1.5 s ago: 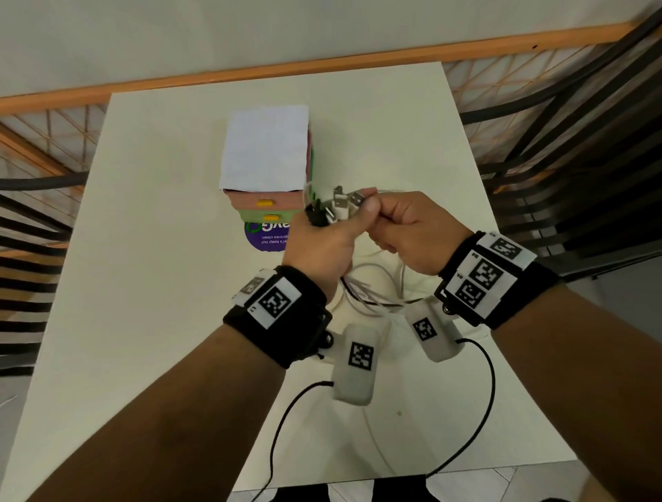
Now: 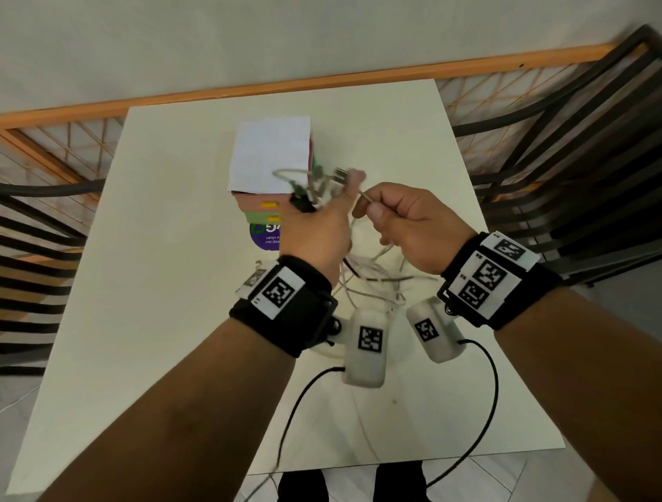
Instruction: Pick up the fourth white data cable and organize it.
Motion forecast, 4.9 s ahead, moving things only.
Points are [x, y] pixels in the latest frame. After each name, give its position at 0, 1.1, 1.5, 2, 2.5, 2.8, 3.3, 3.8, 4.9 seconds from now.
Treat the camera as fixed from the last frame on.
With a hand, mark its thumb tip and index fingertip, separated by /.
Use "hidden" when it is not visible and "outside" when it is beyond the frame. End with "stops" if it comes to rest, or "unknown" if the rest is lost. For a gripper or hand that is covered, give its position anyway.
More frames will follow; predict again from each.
bundle of white and black data cables: [313, 195] [323, 193] [288, 165] [311, 149] [466, 130] [561, 172] [596, 174] outside [641, 91]
white data cable: [361, 194] [244, 147] [248, 134] [393, 149] [554, 156] [513, 110] [654, 161] outside hidden
left hand: [351, 171]/[343, 178] [353, 175]/[349, 180] [340, 140]/[334, 160] [354, 121]/[361, 122] [534, 103]/[528, 108] [642, 152]/[592, 173] outside/[641, 190] outside outside
right hand: [370, 209]/[356, 219] [359, 209]/[352, 223] [367, 204]/[358, 220] [421, 190]/[409, 214] [595, 210]/[573, 229] [605, 237]/[593, 244] [586, 246]/[580, 254] [580, 261]/[587, 239] [548, 214]/[577, 248]

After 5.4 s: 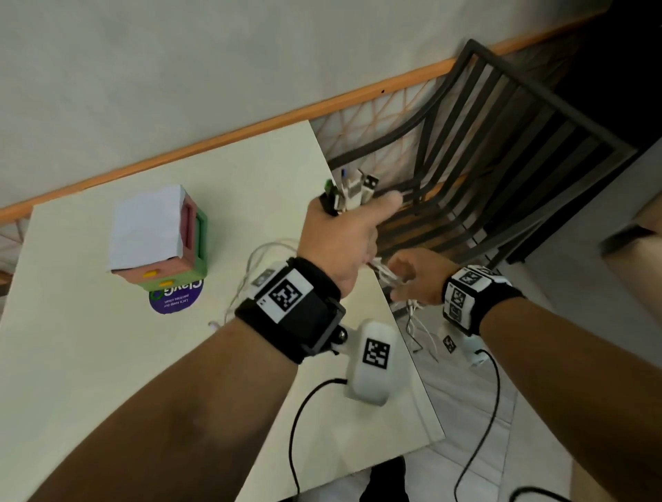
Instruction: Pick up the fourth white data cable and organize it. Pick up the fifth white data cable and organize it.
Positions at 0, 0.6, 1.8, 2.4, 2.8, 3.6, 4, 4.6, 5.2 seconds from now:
bundle of white and black data cables: [349, 194] [371, 293] [256, 225] [145, 272] [102, 343] [110, 320] [64, 305] [120, 265] [108, 254]
white data cable: hidden hidden hidden [330, 275] [330, 275] [254, 291] [284, 275] [259, 261] [249, 226]
left hand: [393, 206]/[381, 225] [370, 223]/[372, 229] [292, 239]/[257, 251] [179, 283]/[142, 306] [146, 350]/[111, 364] [129, 294]/[139, 312] [104, 293]/[131, 313] [147, 246]/[161, 247] [139, 228]/[153, 240]
right hand: [387, 287]/[382, 270] [330, 211]/[315, 211] [364, 295]/[374, 306] [251, 327]/[253, 342] [209, 410]/[217, 388] [152, 333]/[144, 335] [207, 297]/[215, 294] [163, 268]/[158, 281] [182, 258]/[173, 271]

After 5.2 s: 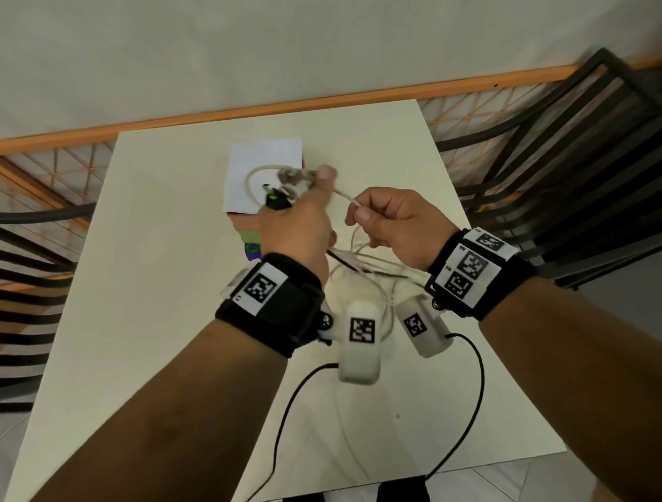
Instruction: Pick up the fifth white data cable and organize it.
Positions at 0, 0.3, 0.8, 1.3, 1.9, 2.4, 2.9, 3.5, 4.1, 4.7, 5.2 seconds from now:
bundle of white and black data cables: [286, 189] [290, 180] [317, 189] [284, 176] [300, 181] [266, 177] [313, 179] [281, 152] [310, 173] [343, 127] [490, 146]
white data cable: [345, 196] [348, 191] [280, 143] [267, 127] [273, 136] [231, 138] [246, 187] [351, 179] [255, 145] [384, 156] [466, 180]
left hand: [332, 168]/[329, 184] [342, 163]/[338, 179] [347, 164]/[343, 176] [328, 157]/[321, 174] [339, 167]/[336, 182] [305, 153]/[308, 156] [358, 164]/[350, 174] [329, 122]/[341, 139] [347, 160]/[344, 168] [397, 97]/[391, 105] [566, 124]/[531, 142]
right hand: [358, 210]/[352, 222] [360, 208]/[347, 215] [350, 207]/[332, 210] [347, 212]/[348, 216] [356, 208]/[358, 213] [376, 220]/[364, 223] [370, 208]/[361, 220] [371, 219]/[365, 227] [364, 197]/[349, 205] [452, 162]/[439, 169] [575, 210]/[568, 222]

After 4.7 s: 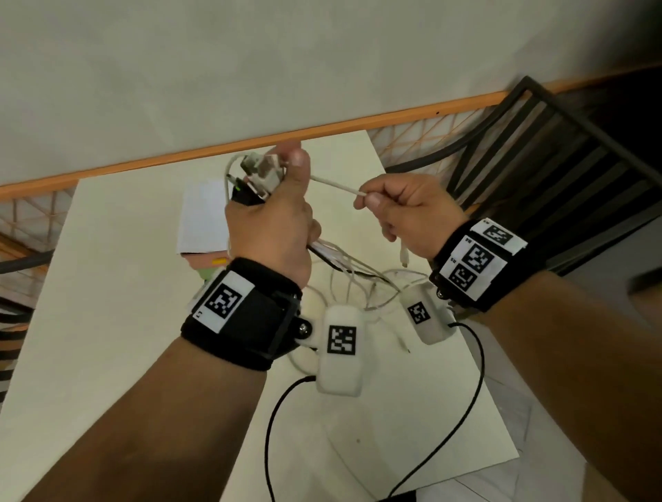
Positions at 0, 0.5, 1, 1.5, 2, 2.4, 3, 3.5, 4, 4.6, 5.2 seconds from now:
bundle of white and black data cables: [258, 179] [397, 183] [446, 184] [474, 157] [470, 157] [444, 201] [463, 191] [484, 170] [450, 168] [318, 191] [234, 279]
white data cable: [335, 185] [466, 201] [516, 228] [553, 212] hidden hidden hidden hidden hidden hidden hidden
left hand: [301, 151]/[300, 156] [455, 162]/[435, 176] [504, 170]/[482, 185] [520, 143]/[502, 167] [542, 148]/[516, 177] [491, 214]/[480, 213] [489, 215]/[501, 201] [570, 179]/[551, 189] [604, 181]/[558, 192] [396, 195]/[369, 215] [278, 274]/[258, 294]
right hand: [370, 198]/[357, 205] [488, 231]/[481, 242] [515, 278]/[509, 288] [522, 289]/[527, 299] [462, 260]/[454, 246] [460, 261]/[429, 203] [505, 224]/[447, 157] [454, 233]/[458, 246] [450, 259]/[469, 277] [421, 286]/[438, 300] [308, 294]/[317, 291]

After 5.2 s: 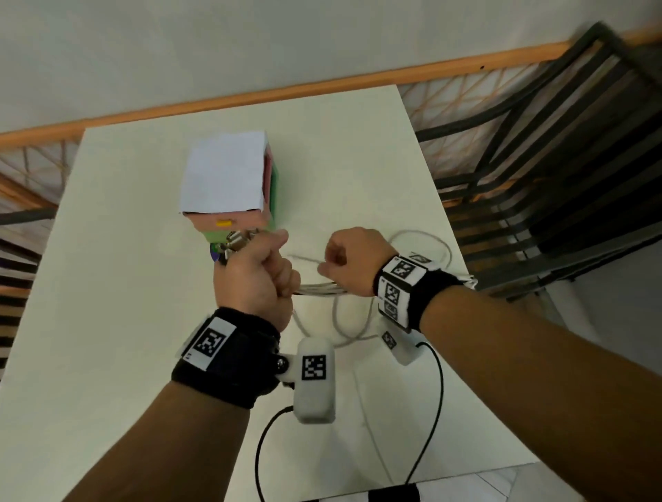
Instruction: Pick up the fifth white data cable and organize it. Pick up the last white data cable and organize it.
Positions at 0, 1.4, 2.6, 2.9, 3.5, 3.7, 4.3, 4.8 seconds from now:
bundle of white and black data cables: [234, 244] [200, 256] [478, 123] [585, 121] outside outside [563, 135] [543, 113]
white data cable with lilac plugs: [346, 333] [295, 266] [557, 181] outside [623, 281] hidden hidden hidden
left hand: [285, 242]/[261, 263] [235, 240]/[233, 257] [627, 95]/[486, 176] outside/[598, 173] outside outside [634, 142]/[633, 149] [626, 116]/[607, 106]
right hand: [319, 266]/[329, 265] [309, 259]/[318, 264] [617, 117]/[601, 113] outside [554, 297]/[552, 308] [580, 273]/[561, 243] [629, 80]/[583, 4] [559, 130]/[483, 57]

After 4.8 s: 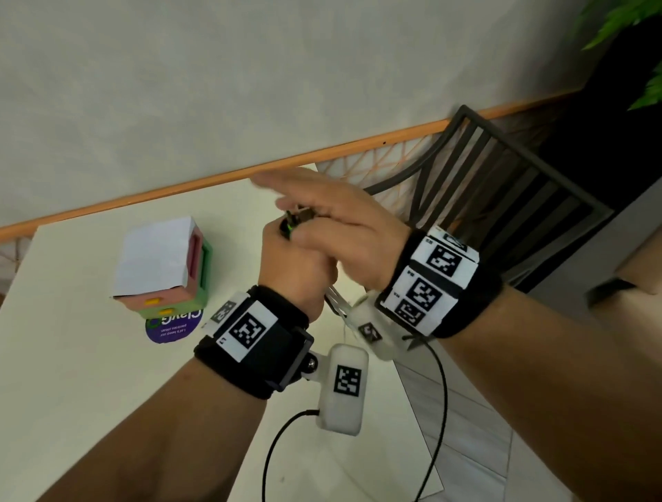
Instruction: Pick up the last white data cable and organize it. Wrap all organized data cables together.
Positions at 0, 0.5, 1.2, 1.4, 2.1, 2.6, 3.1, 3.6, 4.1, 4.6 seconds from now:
bundle of white and black data cables: [298, 220] [341, 205] [309, 194] [303, 186] [305, 212] [247, 210] [230, 262] [229, 283] [198, 254] [215, 237]
left hand: [344, 219]/[341, 210] [396, 240]/[374, 230] [375, 240]/[335, 250] [373, 238]/[327, 254] [359, 242]/[326, 255] [295, 232]/[249, 252] [227, 222]/[215, 233] [236, 289]/[240, 272] [234, 279]/[246, 266] [234, 281]/[216, 182]
right hand: [301, 232]/[260, 189] [328, 261]/[334, 273] [386, 299]/[389, 312] [384, 305]/[390, 320] [330, 284]/[360, 303] [357, 316]/[368, 326] [250, 278]/[260, 289] [219, 287]/[227, 294] [193, 219]/[211, 239] [225, 290]/[221, 269]

